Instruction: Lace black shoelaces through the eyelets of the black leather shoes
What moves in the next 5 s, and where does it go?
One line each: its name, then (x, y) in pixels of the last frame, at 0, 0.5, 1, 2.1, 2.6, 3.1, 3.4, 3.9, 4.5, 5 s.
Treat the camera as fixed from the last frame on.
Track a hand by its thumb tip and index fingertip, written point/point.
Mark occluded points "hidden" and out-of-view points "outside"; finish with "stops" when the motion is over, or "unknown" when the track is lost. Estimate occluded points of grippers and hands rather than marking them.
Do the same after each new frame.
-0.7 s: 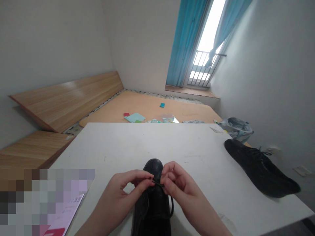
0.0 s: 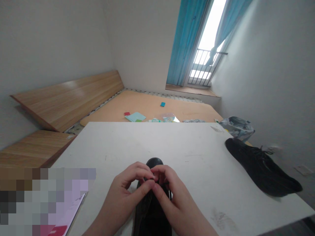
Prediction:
black leather shoe: (153, 205) (154, 200) (155, 203) (152, 215) (152, 208) (158, 202) (158, 202) (158, 201) (150, 203) (145, 206)
black shoelace: (157, 184) (179, 193) (168, 188) (164, 168) (157, 186) (170, 193) (171, 193) (169, 189) (139, 191) (132, 189)
left hand: (153, 178)/(154, 183) (146, 178)/(155, 167) (152, 205)/(162, 183) (157, 191)/(164, 189) (118, 151)/(112, 168) (166, 205)/(165, 201) (163, 205)/(165, 201) (161, 193)/(162, 200) (126, 161)/(137, 175) (111, 162)/(120, 174)
right hand: (153, 184)/(151, 179) (196, 185)/(195, 203) (166, 175)/(172, 194) (160, 147)/(163, 159) (189, 154)/(186, 161) (177, 202)/(175, 207) (176, 204)/(173, 209) (171, 198)/(169, 196) (146, 215)/(143, 201) (123, 232)/(126, 205)

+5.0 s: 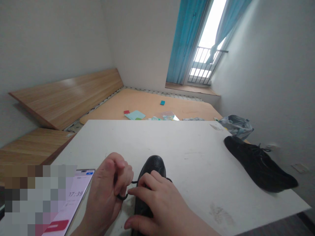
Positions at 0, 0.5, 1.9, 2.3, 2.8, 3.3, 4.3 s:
black leather shoe: (145, 200) (147, 198) (148, 197) (150, 196) (148, 198) (150, 198) (160, 217)
black shoelace: (133, 184) (142, 178) (149, 181) (153, 179) (149, 182) (167, 196) (161, 174)
left hand: (112, 157)/(121, 170) (138, 162)/(137, 175) (143, 188)/(141, 197) (138, 171)/(133, 187) (140, 187)/(140, 197) (142, 178)/(149, 183) (166, 190)/(166, 200)
right hand: (124, 225)/(127, 199) (146, 181)/(151, 190) (154, 192)/(150, 196) (172, 177)/(170, 184) (156, 197)/(147, 194) (192, 184)/(185, 195) (157, 140)/(155, 147)

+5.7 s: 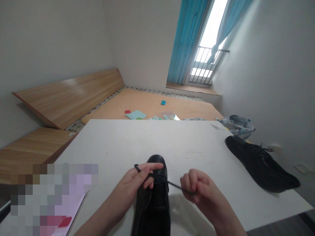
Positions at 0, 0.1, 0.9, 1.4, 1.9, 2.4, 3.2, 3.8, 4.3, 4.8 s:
black leather shoe: (154, 198) (154, 198) (155, 205) stops
black shoelace: (164, 182) (155, 183) (155, 188) (165, 184) (160, 185) (159, 189) (158, 190) (157, 187) (161, 188) (158, 186)
left hand: (152, 163)/(160, 170) (155, 168)/(161, 175) (155, 183)/(170, 178) (158, 186)/(173, 179) (151, 184)/(171, 170) (116, 184)/(138, 168) (141, 185)/(129, 206) (136, 188)/(130, 199) (159, 195)/(163, 183) (156, 193)/(155, 197)
right hand: (193, 182)/(191, 193) (174, 229)/(174, 232) (158, 198)/(159, 204) (173, 177)/(163, 174) (162, 184)/(161, 178) (194, 189)/(198, 201) (172, 182)/(177, 194) (186, 192)/(175, 194) (158, 191)/(161, 204) (162, 192)/(166, 194)

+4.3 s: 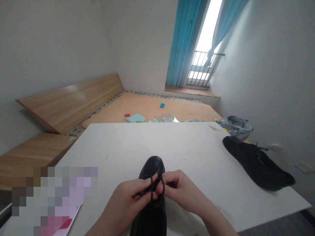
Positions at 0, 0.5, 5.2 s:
black leather shoe: (257, 165) (257, 165) (300, 165)
black shoelace: (157, 186) (154, 185) (239, 147)
black shoelace: (256, 149) (256, 149) (308, 143)
left hand: (155, 193)/(159, 182) (152, 191)/(151, 195) (148, 175)/(150, 163)
right hand: (152, 188)/(156, 201) (158, 190)/(162, 192) outside/(311, 172)

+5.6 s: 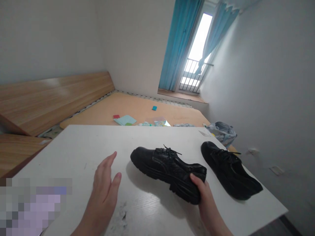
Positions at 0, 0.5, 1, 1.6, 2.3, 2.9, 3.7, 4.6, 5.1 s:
black leather shoe: (169, 172) (141, 190) (133, 190) (133, 186) (133, 182) (132, 179) stops
black shoelace: (168, 152) (131, 170) (131, 170) (130, 170) (140, 167) (130, 173) (129, 169) (123, 169) (133, 173)
left hand: (118, 173)/(117, 155) (128, 180)/(133, 169) (125, 189)/(128, 177) (126, 185)/(129, 182) (129, 183)/(130, 182) (125, 186)/(126, 190) (119, 188)/(128, 183) (118, 170)/(119, 167) (125, 173)/(126, 181)

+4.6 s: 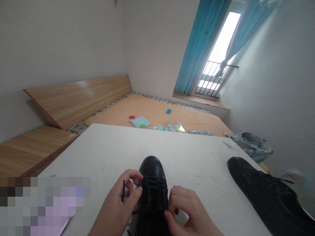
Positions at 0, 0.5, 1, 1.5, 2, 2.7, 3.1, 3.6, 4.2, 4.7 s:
black shoelace: (150, 191) (170, 207) (155, 192) (157, 194) (172, 188) (159, 189) (141, 186) (160, 197) (172, 185) (162, 184)
left hand: (139, 184)/(139, 178) (148, 191)/(148, 200) (134, 188)/(130, 211) (142, 187)/(140, 202) (147, 195)/(150, 182) (154, 211)/(151, 211) (115, 179)/(117, 175) (138, 201)/(150, 184) (154, 210)/(156, 185) (158, 229)/(157, 177)
right hand: (166, 212)/(178, 222) (201, 176)/(200, 207) (163, 194)/(165, 196) (173, 188)/(173, 188) (200, 172)/(198, 184) (165, 191)/(156, 185) (168, 188)/(167, 191) (171, 181)/(170, 185) (207, 168)/(206, 180) (166, 186)/(160, 184)

